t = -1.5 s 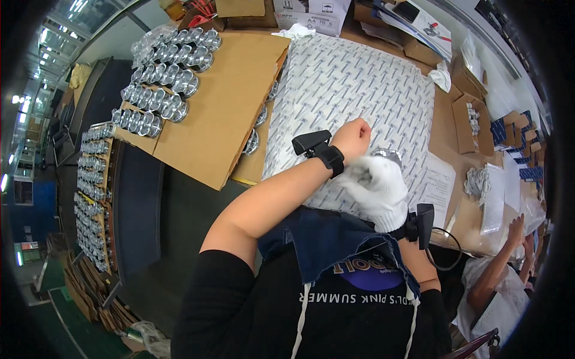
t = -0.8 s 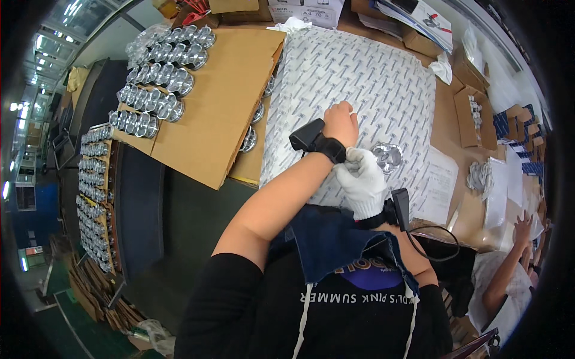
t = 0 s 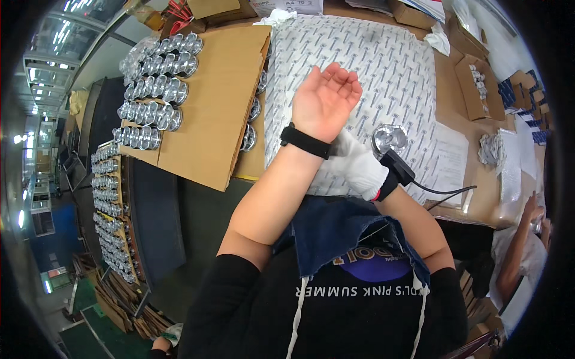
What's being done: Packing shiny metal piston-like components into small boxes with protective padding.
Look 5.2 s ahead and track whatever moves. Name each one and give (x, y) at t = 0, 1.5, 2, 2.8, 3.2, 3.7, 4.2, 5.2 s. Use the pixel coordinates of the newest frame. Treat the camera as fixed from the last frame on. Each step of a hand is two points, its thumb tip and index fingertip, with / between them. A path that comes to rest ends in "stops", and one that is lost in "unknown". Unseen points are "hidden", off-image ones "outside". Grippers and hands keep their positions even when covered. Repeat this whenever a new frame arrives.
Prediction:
left hand: (315, 68)/(334, 68) (347, 127)/(345, 122) (345, 159)/(350, 156) (330, 202)/(348, 172) (300, 202)/(304, 183) (299, 151)/(297, 160) (286, 134)/(283, 145) (331, 156)/(340, 124)
right hand: (322, 163)/(314, 122) (347, 152)/(349, 152) (341, 155)/(344, 159) (348, 156)/(344, 157) (366, 147)/(359, 143) (341, 142)/(343, 122) (316, 146)/(318, 143) (332, 149)/(331, 152)

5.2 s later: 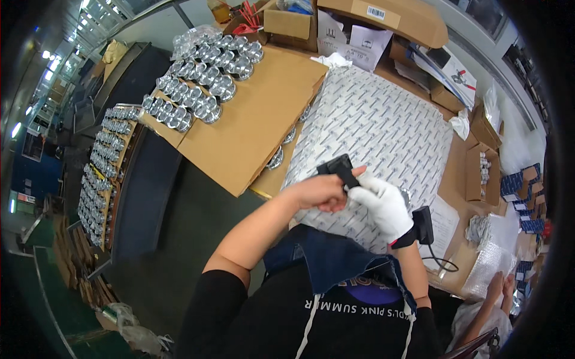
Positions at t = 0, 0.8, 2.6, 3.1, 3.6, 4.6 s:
left hand: (346, 197)/(360, 173) (369, 162)/(371, 146) (368, 193)/(371, 162) (356, 180)/(361, 140) (374, 163)/(355, 125) (391, 170)/(392, 156)
right hand: (354, 190)/(351, 193) (379, 180)/(368, 181) (385, 183)/(381, 174) (374, 175)/(368, 177) (359, 176)/(355, 170) (371, 180)/(368, 174)

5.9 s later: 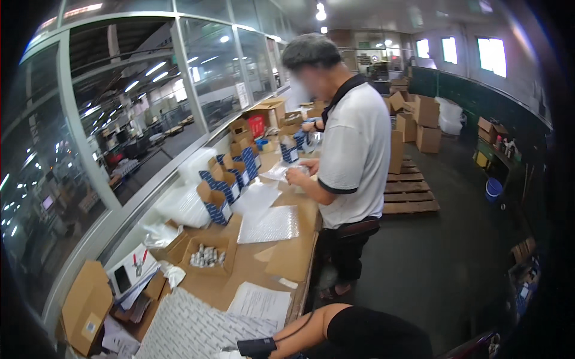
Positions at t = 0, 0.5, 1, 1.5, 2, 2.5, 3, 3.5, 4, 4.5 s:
left hand: (203, 330)/(205, 329) (199, 339)/(202, 338) (195, 358)/(201, 357) outside outside outside outside outside outside outside

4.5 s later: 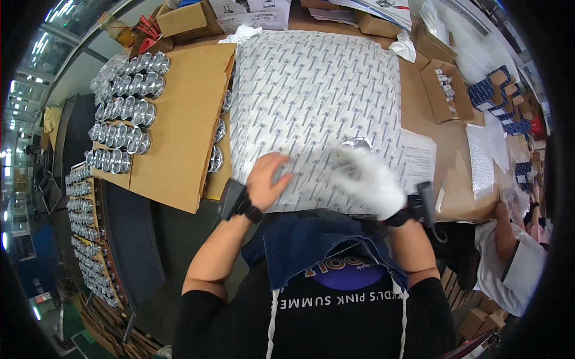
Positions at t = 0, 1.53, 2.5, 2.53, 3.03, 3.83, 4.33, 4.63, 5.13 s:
shiny metal piston: (356, 147) (327, 183) (325, 164) (325, 163) (327, 158) hidden hidden hidden hidden
printed wrapping paper sheet: (319, 117) (320, 123) (319, 128) (319, 127) (320, 138) (333, 143) (341, 152) (353, 158) (353, 169)
left hand: (288, 179)/(286, 157) (286, 203)/(290, 198) (329, 144)/(316, 139) (329, 143)/(315, 140) (321, 181)/(325, 138) (312, 163)/(313, 118) (330, 169)/(330, 129) (332, 163)/(349, 142) (337, 175)/(356, 144)
right hand: (336, 180)/(336, 148) (329, 182)/(332, 185) (336, 171)/(345, 143) (333, 178)/(346, 140) (335, 171)/(337, 138) (351, 164)/(357, 126) (366, 154)/(358, 133) (373, 149)/(360, 127) (377, 160)/(366, 137)

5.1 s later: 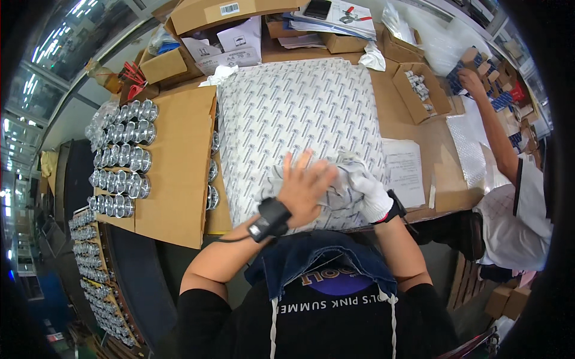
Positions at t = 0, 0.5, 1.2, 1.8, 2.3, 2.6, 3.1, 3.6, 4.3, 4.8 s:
printed wrapping paper sheet: (337, 187) (323, 189) (322, 183) (318, 191) (431, 160) (433, 148) (443, 151) stops
left hand: (322, 196)/(332, 165) (332, 197)/(328, 174) (322, 192)/(317, 169) (317, 193)/(306, 178) (288, 232)/(286, 202) (275, 240)/(276, 210) (274, 241)/(275, 211) unknown
right hand: (354, 175)/(342, 156) (324, 205)/(319, 166) (327, 195)/(330, 163) (322, 195)/(322, 176) (426, 158)/(423, 149) (427, 143)/(428, 138) (435, 104)/(436, 94) (428, 109)/(429, 104) (419, 146)/(423, 128) (416, 119)/(420, 95)

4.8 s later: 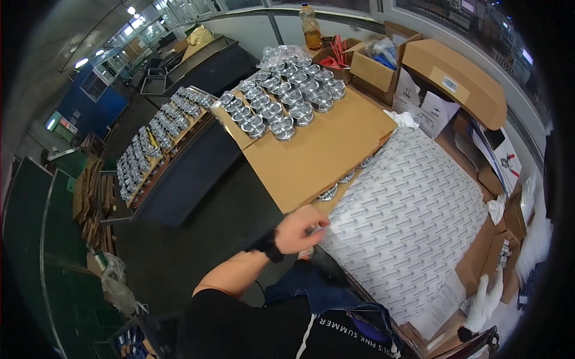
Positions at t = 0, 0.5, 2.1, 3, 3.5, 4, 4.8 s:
shiny metal piston: (283, 128) (283, 128) (418, 285) (390, 257) (401, 247) (409, 237) hidden
printed wrapping paper sheet: (409, 224) (409, 224) (405, 221) (408, 222) (407, 230) (412, 236) (397, 246)
left hand: (321, 235)/(328, 224) (146, 196)/(136, 186) (337, 264)/(349, 263) (375, 260)/(387, 248) (405, 240)/(405, 230) (396, 246)/(413, 224) (390, 248)/(411, 223)
right hand: (485, 280)/(500, 267) (306, 143)/(308, 121) (422, 295)/(425, 287) (393, 259)/(388, 262) (412, 252)/(414, 245) (402, 250)/(416, 231) (397, 258)/(413, 243)

